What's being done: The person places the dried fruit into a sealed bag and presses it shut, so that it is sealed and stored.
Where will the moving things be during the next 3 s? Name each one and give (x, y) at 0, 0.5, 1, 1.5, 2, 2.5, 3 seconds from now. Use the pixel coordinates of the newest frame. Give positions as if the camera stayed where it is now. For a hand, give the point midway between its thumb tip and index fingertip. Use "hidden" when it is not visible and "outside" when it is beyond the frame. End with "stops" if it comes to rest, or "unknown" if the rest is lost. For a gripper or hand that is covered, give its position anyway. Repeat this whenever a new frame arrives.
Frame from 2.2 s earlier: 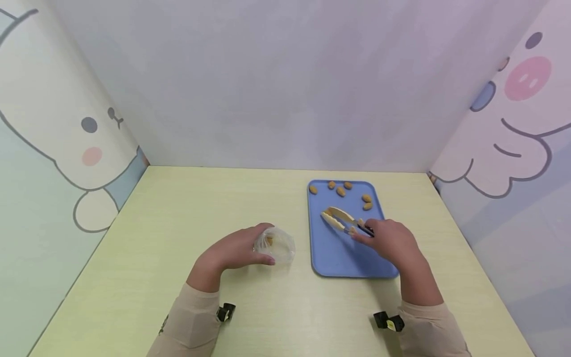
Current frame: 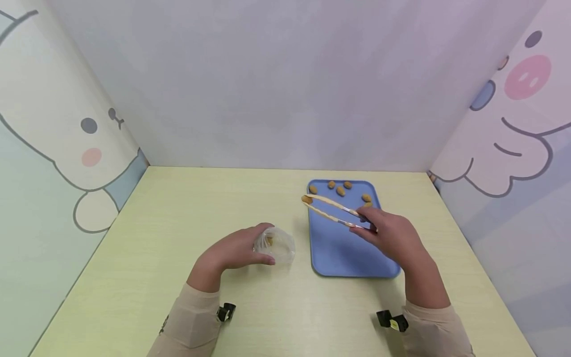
cream-tipped kitchen tongs: (341, 213) (337, 219) (332, 225) (327, 236) (321, 242) (318, 243) (328, 229)
small brown dried fruit: (307, 199) (301, 205) (296, 214) (289, 227) (283, 235) (277, 239) (275, 237)
right hand: (358, 229) (353, 232) (347, 238) (342, 248) (335, 253) (332, 253) (341, 245)

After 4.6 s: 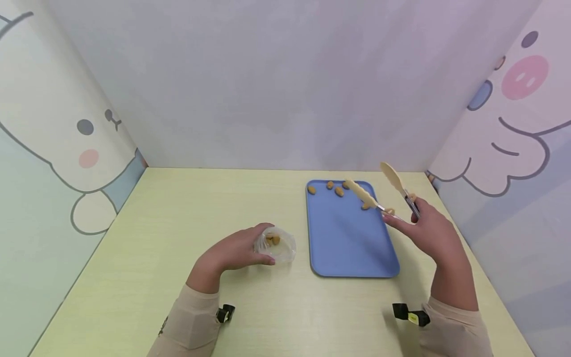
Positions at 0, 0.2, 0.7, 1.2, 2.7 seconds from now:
cream-tipped kitchen tongs: (389, 200) (390, 205) (387, 216) stops
right hand: (403, 220) (404, 225) (403, 229) (400, 231) (399, 237)

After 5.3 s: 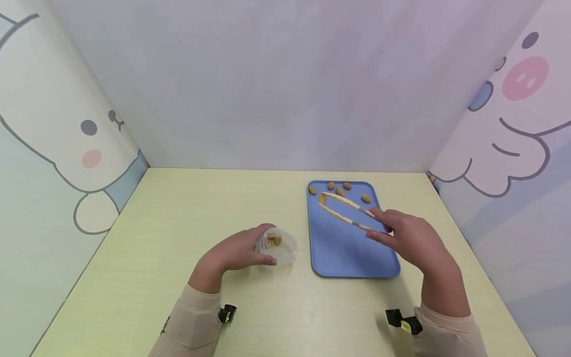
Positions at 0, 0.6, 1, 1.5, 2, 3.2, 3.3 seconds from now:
cream-tipped kitchen tongs: (355, 215) (341, 228) (330, 238) (320, 247) (318, 249) (343, 224) (348, 220)
small brown dried fruit: (322, 199) (304, 215) (293, 230) (282, 241) (280, 243) stops
right hand: (371, 227) (356, 240) (347, 250) (334, 257) (331, 258) (355, 240) (361, 239)

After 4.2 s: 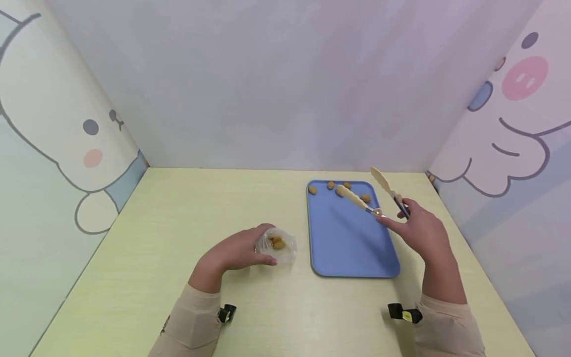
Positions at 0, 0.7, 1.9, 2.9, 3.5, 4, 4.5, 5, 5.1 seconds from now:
cream-tipped kitchen tongs: (382, 201) (380, 208) (383, 212) (384, 211) (383, 208) (380, 205) (376, 204) (367, 206) (365, 207)
small brown dried fruit: (366, 198) (366, 198) (366, 198) (366, 197) (363, 192) (359, 188) (352, 184) (333, 185) (332, 187)
right hand: (393, 213) (394, 221) (394, 222) (396, 222) (394, 219) (393, 215) (391, 214) (381, 217) (380, 218)

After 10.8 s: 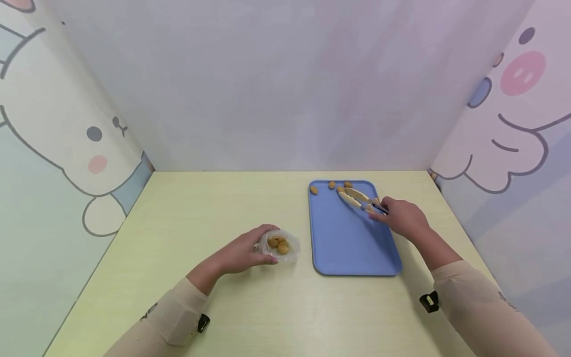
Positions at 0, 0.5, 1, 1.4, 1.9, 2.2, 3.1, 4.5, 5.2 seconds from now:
cream-tipped kitchen tongs: (366, 203) (366, 203) (367, 204) (366, 206) (364, 212) (361, 215) (353, 228) (333, 243) (326, 246)
small brown dried fruit: (342, 190) (342, 190) (341, 190) (339, 193) (334, 197) (330, 200) (316, 216) (291, 239) (284, 245)
right hand: (382, 218) (383, 219) (383, 221) (384, 224) (386, 230) (384, 234) (375, 244) (355, 256) (348, 256)

